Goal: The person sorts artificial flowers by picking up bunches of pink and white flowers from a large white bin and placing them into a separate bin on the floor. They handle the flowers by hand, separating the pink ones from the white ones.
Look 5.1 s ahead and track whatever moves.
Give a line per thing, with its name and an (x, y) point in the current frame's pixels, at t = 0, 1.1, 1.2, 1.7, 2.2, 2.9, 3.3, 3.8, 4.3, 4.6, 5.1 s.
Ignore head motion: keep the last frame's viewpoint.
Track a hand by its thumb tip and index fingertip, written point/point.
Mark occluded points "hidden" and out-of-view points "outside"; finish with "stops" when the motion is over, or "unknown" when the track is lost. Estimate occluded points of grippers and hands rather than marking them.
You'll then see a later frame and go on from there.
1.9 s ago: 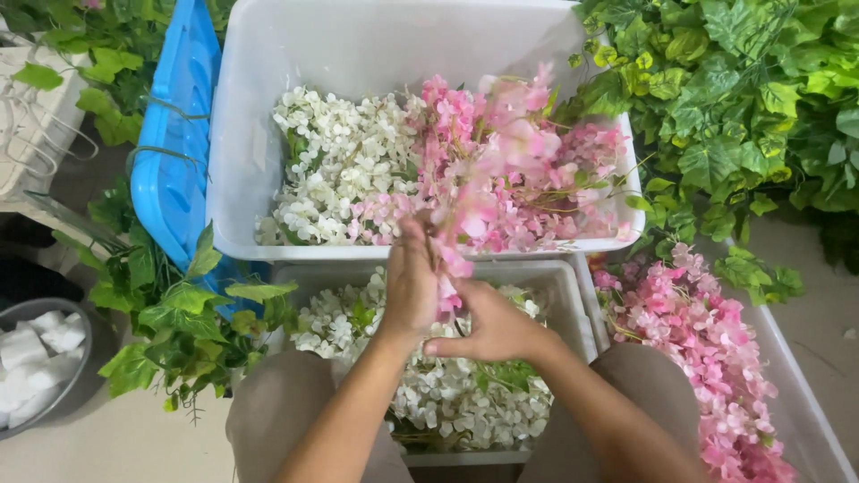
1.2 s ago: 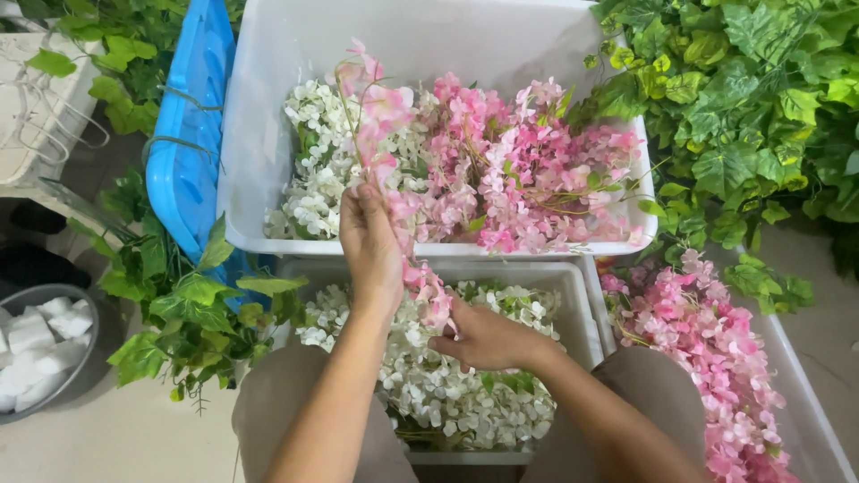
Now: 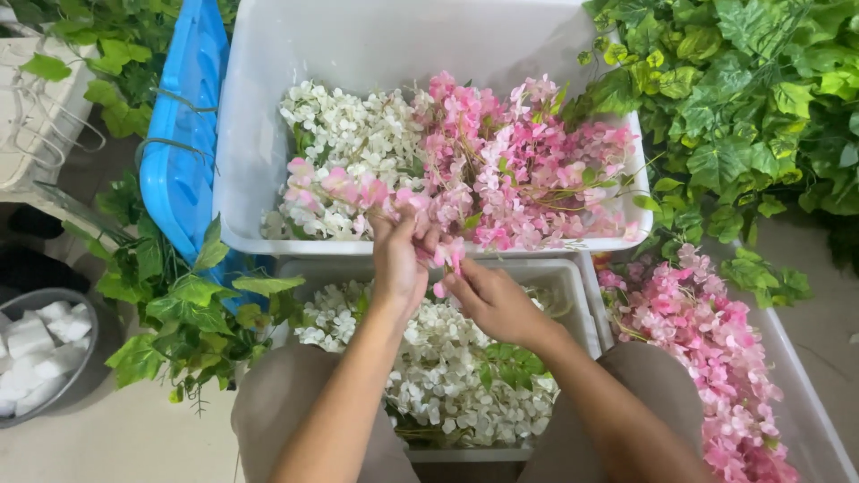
pale pink artificial flower sprig: (409, 215) (427, 215) (432, 216) (487, 229) (471, 229) (645, 265) (760, 312) (725, 342) hidden hidden hidden
left hand: (413, 208)/(397, 211) (429, 222)/(404, 190) (434, 223)/(412, 193) (475, 265)/(488, 238) (489, 228)/(449, 218) (659, 284)/(652, 252) (790, 340)/(791, 309) (696, 362)/(697, 327) (692, 378)/(689, 334) (670, 365)/(670, 332) (702, 344)/(700, 305)
right hand: (447, 277)/(455, 292) (464, 268)/(480, 310) (455, 266)/(475, 311) (474, 301)/(493, 318) (497, 273)/(508, 266) (638, 310)/(644, 288) (749, 363)/(767, 340) (685, 380)/(731, 344) (663, 382)/(704, 349) (654, 370)/(692, 340) (668, 353)/(729, 327)

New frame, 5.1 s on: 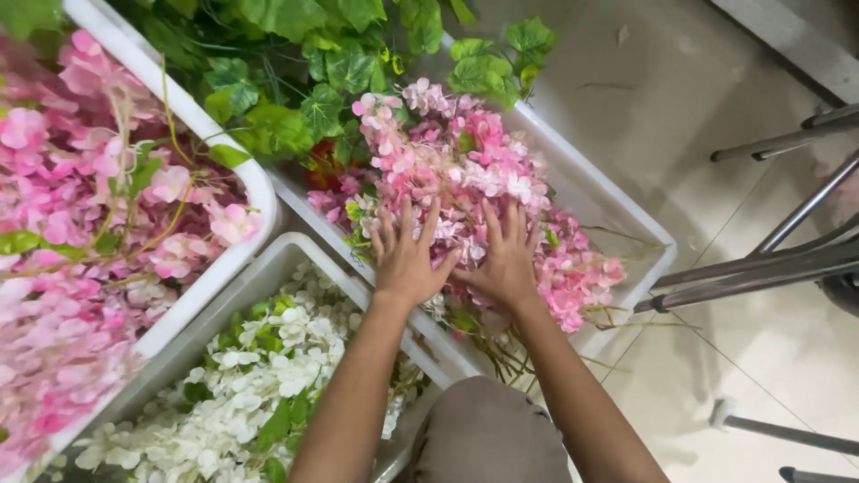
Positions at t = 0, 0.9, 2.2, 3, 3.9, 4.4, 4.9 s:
light pink artificial flower sprig with leaves: (94, 221) (94, 221) (94, 221) (111, 322) (63, 325) (111, 334) (126, 324)
left hand: (461, 256)/(437, 201) (106, 477)/outside outside outside outside outside outside
right hand: (446, 276)/(481, 200) (152, 450)/outside (16, 472)/outside outside outside outside outside

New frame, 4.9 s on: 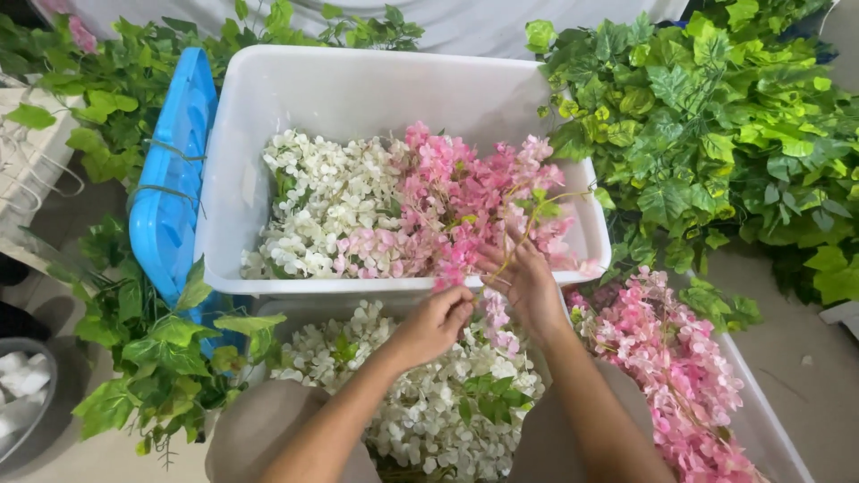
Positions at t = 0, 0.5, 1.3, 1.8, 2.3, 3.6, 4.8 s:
light pink artificial flower sprig with leaves: (503, 262) (485, 234) (495, 249) (481, 249) (479, 259) (445, 267) (454, 223)
left hand: (467, 310)/(474, 317) (477, 267)/(467, 254) (471, 291)/(476, 320) (471, 284)/(458, 293) (455, 286)/(465, 274) (430, 267)/(386, 208) (418, 257)/(412, 211)
right hand: (515, 245)/(503, 225) (453, 303)/(451, 286) (471, 277)/(479, 259) (429, 329)/(444, 304) (493, 279)/(530, 236) (391, 315)/(394, 286) (388, 201)/(375, 204)

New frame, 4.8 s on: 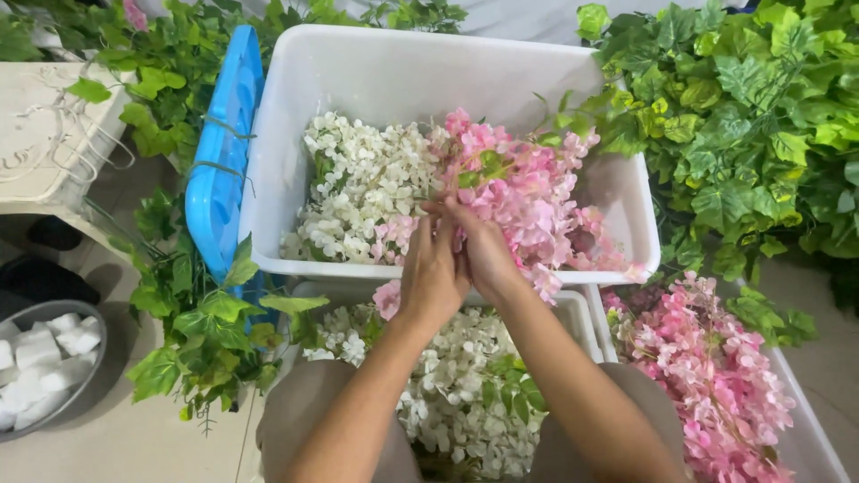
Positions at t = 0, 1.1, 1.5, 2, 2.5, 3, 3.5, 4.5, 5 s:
light pink artificial flower sprig with leaves: (503, 221) (529, 299) (557, 298) (660, 297) (796, 361) (753, 379) hidden hidden hidden
left hand: (463, 254)/(459, 207) (506, 327)/(521, 300) (526, 284)/(551, 275) (655, 280)/(646, 284) (810, 343)/(807, 347) (722, 411)/(744, 371) (740, 399)/(759, 347) (523, 270)/(506, 214) (527, 246)/(507, 216)
right hand: (439, 196)/(422, 199) (557, 345)/(541, 309) (598, 334)/(588, 307) (704, 345)/(679, 325) (809, 409)/(811, 398) (737, 407)/(774, 389) (751, 394)/(783, 375) (534, 274)/(541, 243) (531, 259)/(541, 238)

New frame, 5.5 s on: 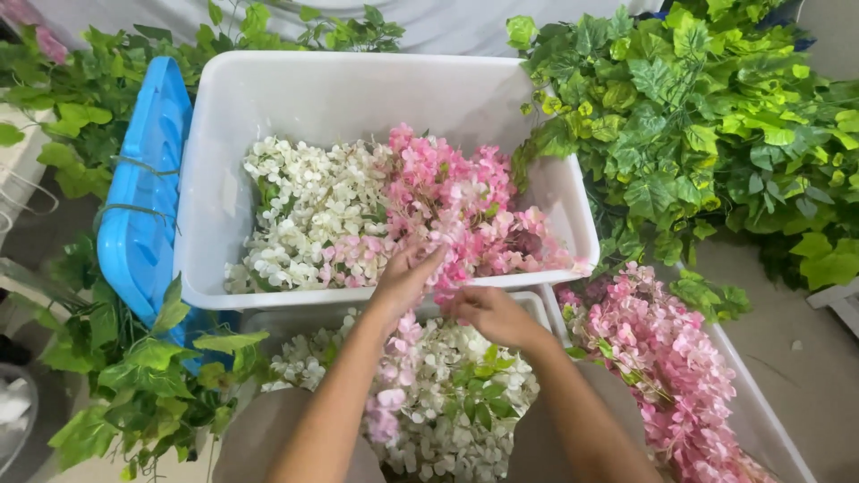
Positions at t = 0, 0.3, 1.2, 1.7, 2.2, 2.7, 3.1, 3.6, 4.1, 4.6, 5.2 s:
bright pink artificial flower sprig with leaves: (450, 266) (473, 256) (484, 234) (440, 270) (450, 263) (449, 300) (472, 300) (469, 300) (446, 321) (422, 336) (429, 376)
left hand: (441, 247)/(433, 249) (469, 350)/(479, 337) (416, 241)/(425, 235) (444, 298)/(452, 274) (445, 302)/(455, 287) (414, 275)/(423, 258) (442, 304)/(429, 291) (402, 304)/(408, 285) (408, 309)/(409, 285) (362, 288)/(347, 292) (453, 271)/(461, 233)
right hand: (452, 311)/(445, 318) (531, 230)/(494, 248) (517, 264)/(505, 261) (476, 260)/(469, 255) (505, 244)/(505, 237) (470, 273)/(465, 271) (519, 248)/(511, 265) (496, 247)/(498, 250) (457, 281)/(475, 250) (473, 272)/(493, 247) (449, 312)/(441, 300)

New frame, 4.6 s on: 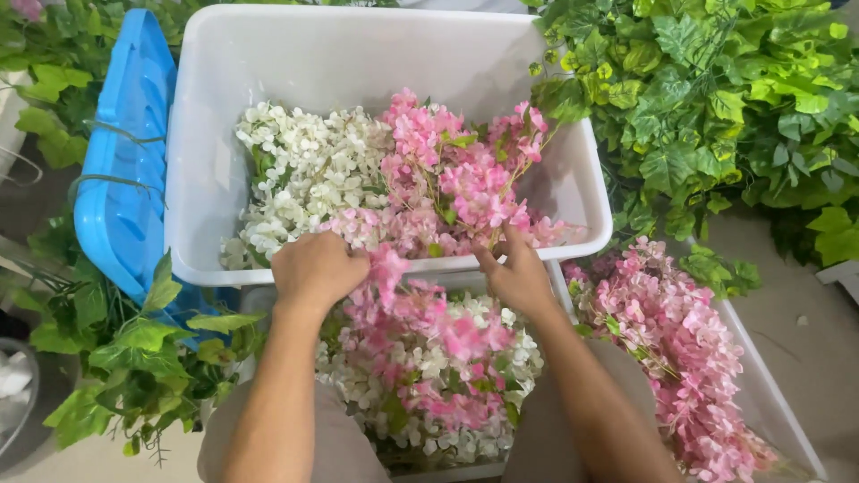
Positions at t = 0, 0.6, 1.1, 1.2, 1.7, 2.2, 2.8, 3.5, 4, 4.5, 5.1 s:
bright pink artificial flower sprig with leaves: (427, 315) (433, 357) (427, 338) (431, 332) (432, 275) (475, 257) (459, 281) (469, 252) (480, 242) (475, 259) (475, 248)
left hand: (364, 267)/(347, 271) (462, 251)/(471, 209) (502, 313)/(486, 286) (503, 310)/(485, 291) (453, 278)/(463, 254) (449, 308)/(439, 279) (445, 309)/(468, 276) (437, 277)/(435, 246) (432, 276)/(419, 237) (487, 312)/(458, 235) (479, 264)/(450, 243)
right hand: (482, 251)/(503, 224) (455, 292)/(447, 280) (540, 209)/(536, 202) (572, 204)/(570, 198) (483, 255)/(483, 232) (556, 215)/(557, 227) (462, 297)/(457, 247) (491, 261)/(515, 280) (545, 219)/(548, 245) (489, 257)/(517, 278) (499, 257)/(533, 274)

